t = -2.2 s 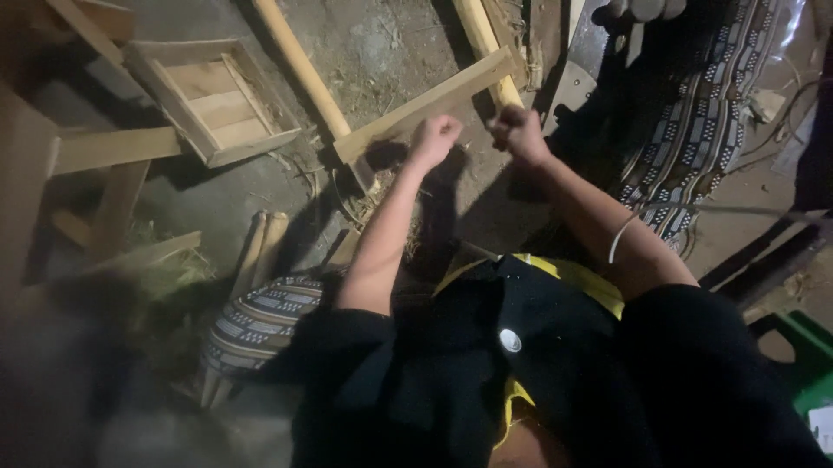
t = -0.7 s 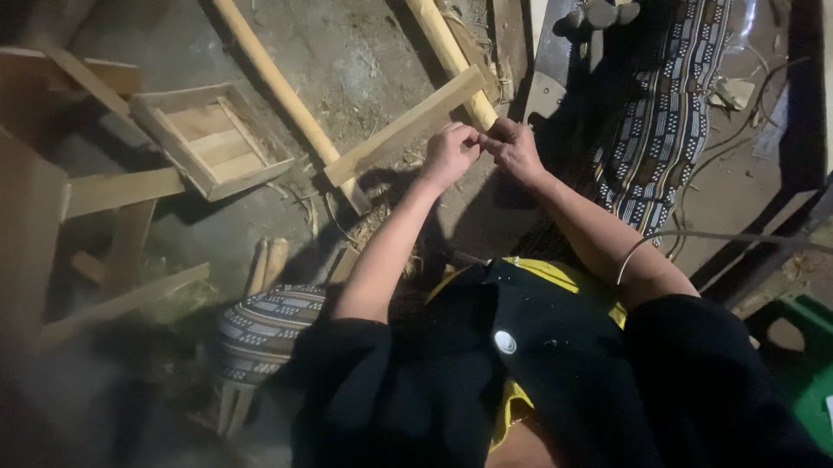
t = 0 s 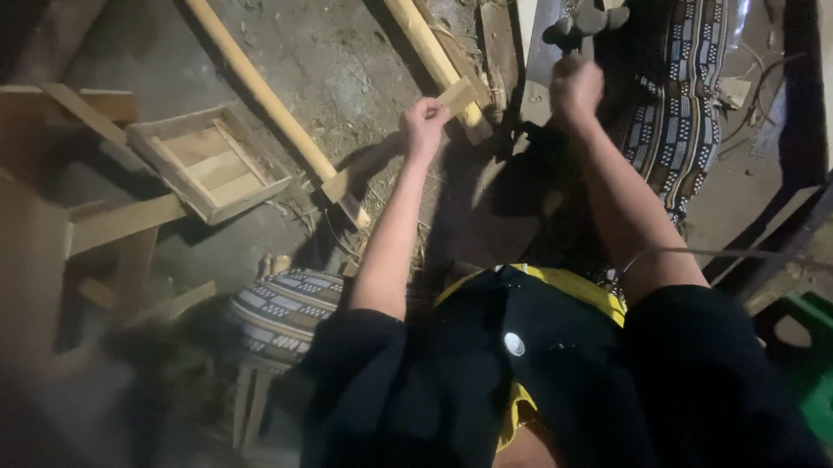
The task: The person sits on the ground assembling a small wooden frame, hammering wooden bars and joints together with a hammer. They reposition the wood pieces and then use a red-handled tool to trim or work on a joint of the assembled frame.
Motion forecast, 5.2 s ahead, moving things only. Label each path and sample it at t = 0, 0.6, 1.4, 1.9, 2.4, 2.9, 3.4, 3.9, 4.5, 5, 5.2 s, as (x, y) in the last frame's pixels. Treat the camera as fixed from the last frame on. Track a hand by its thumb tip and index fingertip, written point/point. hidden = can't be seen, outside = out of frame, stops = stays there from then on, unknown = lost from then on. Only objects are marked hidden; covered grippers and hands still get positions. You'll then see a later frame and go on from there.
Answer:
ball-peen hammer: (584, 49) (592, 46) (594, 49) (523, 56) (464, 99) (454, 101) (451, 107) (457, 113) (449, 107) (454, 102) (456, 107)
left hand: (445, 112)/(444, 108) (446, 98)/(446, 93) (454, 101)/(454, 95) (449, 102)/(449, 97) (459, 97)/(449, 100) (440, 86)/(443, 95) (451, 102)/(447, 115) (452, 109)/(451, 108) (449, 98)/(447, 102) (454, 101)/(447, 103) (440, 114)/(429, 103)
right hand: (565, 78)/(556, 72) (584, 81)/(598, 60) (592, 81)/(594, 64) (520, 78)/(526, 60) (468, 118)/(487, 111) (464, 122)/(481, 113) (465, 128)/(477, 110) (472, 135)/(479, 114) (467, 129)/(479, 115) (469, 123)/(480, 110) (472, 124)/(484, 113)

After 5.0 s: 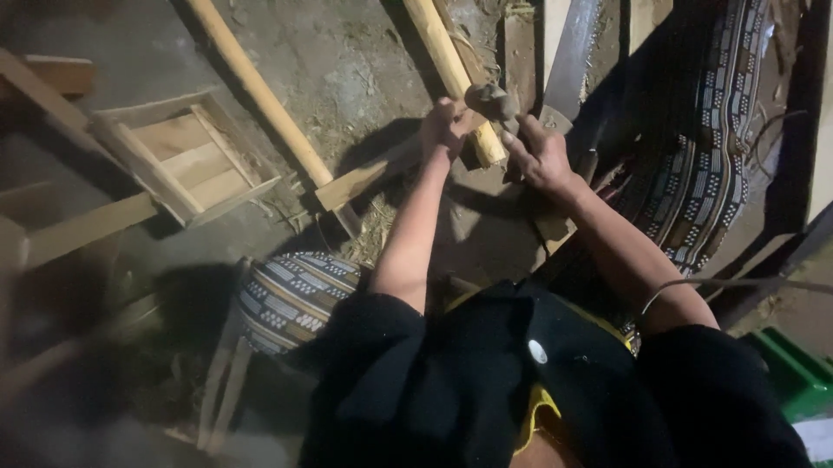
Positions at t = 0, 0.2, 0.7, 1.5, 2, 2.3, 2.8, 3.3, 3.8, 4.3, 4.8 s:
ball-peen hammer: (504, 117) (499, 121) (491, 120) (490, 131) (495, 120) (495, 117) (490, 125) (494, 120) (507, 118) (520, 114) (518, 119)
left hand: (471, 112)/(462, 112) (456, 122)/(446, 110) (450, 122)/(447, 133) (456, 121)/(448, 114) (457, 118)/(445, 106) (454, 121)/(452, 116) (447, 125)/(447, 119) (454, 124)/(447, 115) (461, 126)/(452, 114) (467, 114)/(465, 105) (458, 133)/(445, 115)
right hand: (499, 137)/(509, 125) (499, 139)/(509, 128) (488, 136)/(503, 137) (488, 146)/(495, 123) (494, 140)/(500, 120) (497, 140)/(509, 131) (490, 142)/(501, 131) (491, 137)/(502, 125) (502, 137)/(517, 133) (518, 124)/(527, 131) (511, 152)/(516, 114)

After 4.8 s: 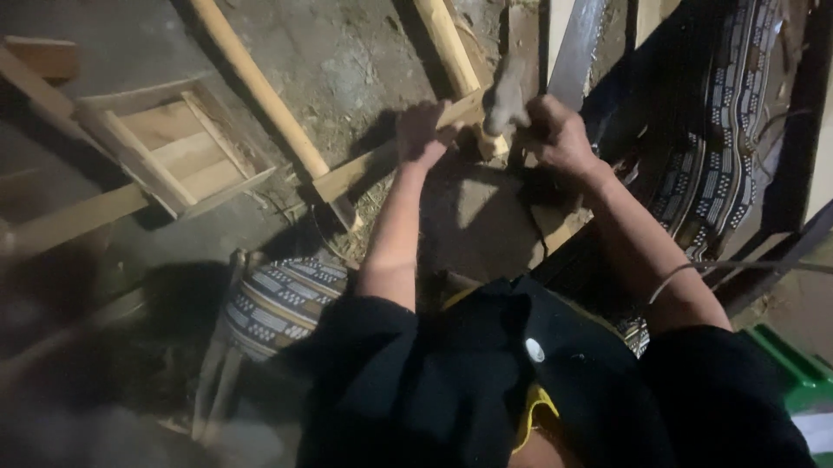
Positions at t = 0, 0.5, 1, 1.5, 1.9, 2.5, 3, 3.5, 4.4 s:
ball-peen hammer: (523, 112) (494, 158) (496, 153) (501, 125) (488, 175) (597, 74) (599, 86) (589, 89) (589, 89)
wooden frame of two poles and a crossbar: (402, 144) (402, 144) (402, 144) (402, 144) (402, 144) (402, 144) (402, 144) (439, 140) (375, 181)
left hand: (461, 125)/(448, 107) (446, 129)/(445, 108) (444, 128)/(443, 109) (443, 126)/(443, 106) (453, 128)/(441, 116) (470, 116)/(464, 91) (485, 101)/(481, 90) (438, 127)/(426, 112) (442, 183)/(433, 173)
right hand: (515, 145)/(522, 107) (504, 175)/(497, 155) (516, 166)/(521, 175) (515, 143)/(525, 149) (507, 176)/(516, 186) (566, 88)/(581, 79) (578, 101)/(592, 98) (502, 136)/(505, 129) (452, 188)/(455, 187)

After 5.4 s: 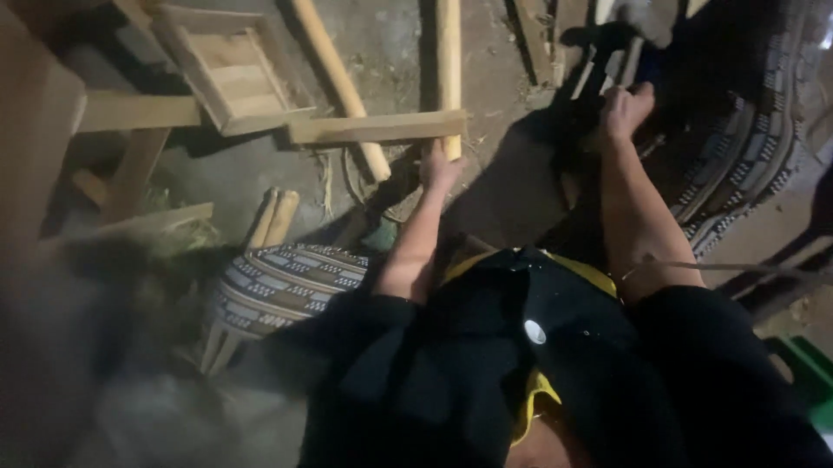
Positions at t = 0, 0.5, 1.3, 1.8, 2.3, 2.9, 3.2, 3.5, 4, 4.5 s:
ball-peen hammer: (634, 55) (472, 133) (463, 156) (465, 156) (464, 165) (473, 151) (471, 166) (458, 166) (462, 172) (495, 86)
left hand: (463, 157)/(444, 137) (433, 147)/(425, 148) (426, 124)/(432, 132) (422, 115)/(415, 128) (419, 120)/(411, 132) (422, 112)/(405, 129) (419, 123)/(414, 136) (413, 120)/(410, 133) (420, 119)/(416, 133) (419, 122)/(417, 125)
right hand: (615, 84)/(628, 88) (506, 160)/(512, 149) (499, 168)/(482, 151) (500, 169)/(481, 148) (501, 183)/(480, 162) (518, 166)/(525, 168) (511, 155)/(506, 155) (495, 178)/(485, 164) (498, 170)/(491, 162) (512, 106)/(515, 82)

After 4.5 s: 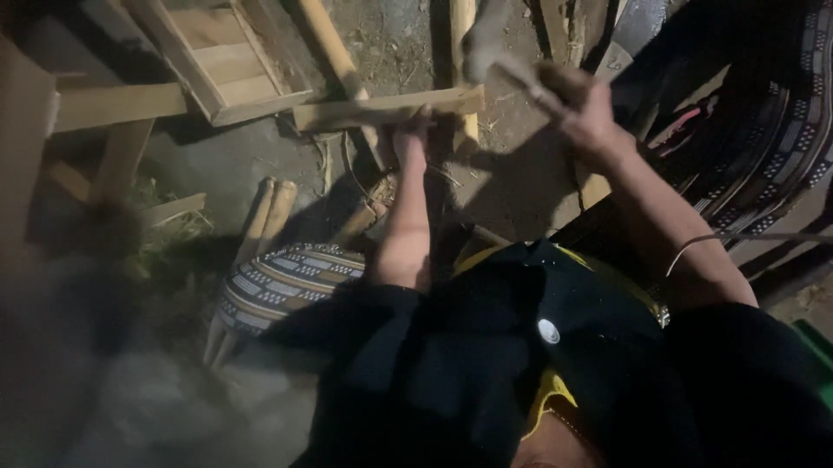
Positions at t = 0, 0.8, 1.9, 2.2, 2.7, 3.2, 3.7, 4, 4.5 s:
ball-peen hammer: (521, 75) (611, 23) (479, 100) (512, 61) (523, 74) (549, 97) stops
wooden frame of two poles and a crossbar: (389, 109) (389, 108) (377, 110) (368, 116) (384, 111) (396, 113) (403, 122) stops
red-handled pliers: (678, 125) (678, 125) (678, 125) (678, 125) (678, 125) (678, 125) (678, 125) (678, 125) (674, 145)
left hand: (427, 107)/(424, 111) (458, 135)/(445, 108) (409, 112)/(409, 108) (403, 108)/(407, 113) (460, 119)/(442, 98) (444, 122)/(442, 102) (433, 112)/(426, 107) stops
right hand: (531, 95)/(535, 67) (591, 52)/(595, 44) (499, 116)/(499, 87) (539, 79)/(540, 71) (537, 97)/(538, 76) (767, 56)/(774, 52) (696, 240)/(710, 236) (587, 224)/(601, 220) (628, 177)/(640, 173)

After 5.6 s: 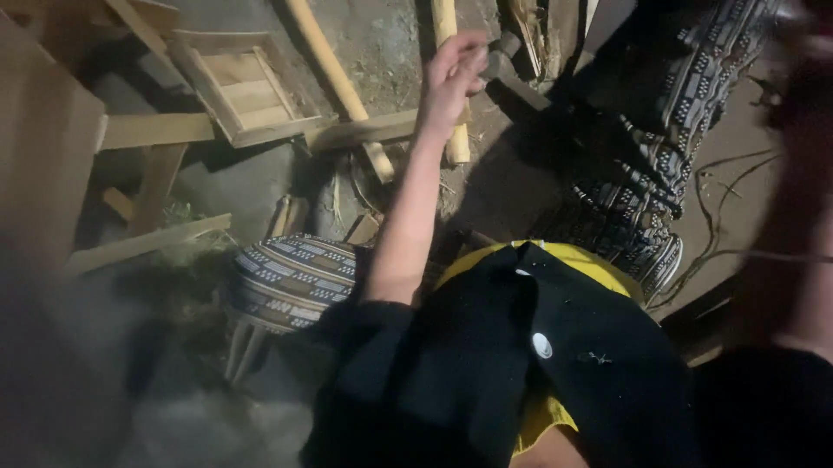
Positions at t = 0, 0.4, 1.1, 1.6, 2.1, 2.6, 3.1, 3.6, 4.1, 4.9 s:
red-handled pliers: (551, 103) (490, 93) (477, 98) (490, 122) (483, 117) (476, 127) stops
left hand: (480, 52)/(487, 35) (459, 69)/(480, 53) (435, 68)/(441, 54) (447, 140)/(430, 108) (453, 133)/(436, 101) (470, 128)/(471, 129) (477, 154)/(472, 155) (476, 136)/(472, 138) (485, 138)/(473, 147) (452, 138)/(436, 102)
right hand: (807, 42)/(805, 8) (496, 116)/(489, 112) (489, 137)/(473, 127) (506, 143)/(509, 130) (509, 125)/(513, 130) (479, 151)/(480, 140) (488, 142)/(481, 134) (474, 179)/(494, 119) (501, 150)/(502, 115) (471, 167)/(498, 122)

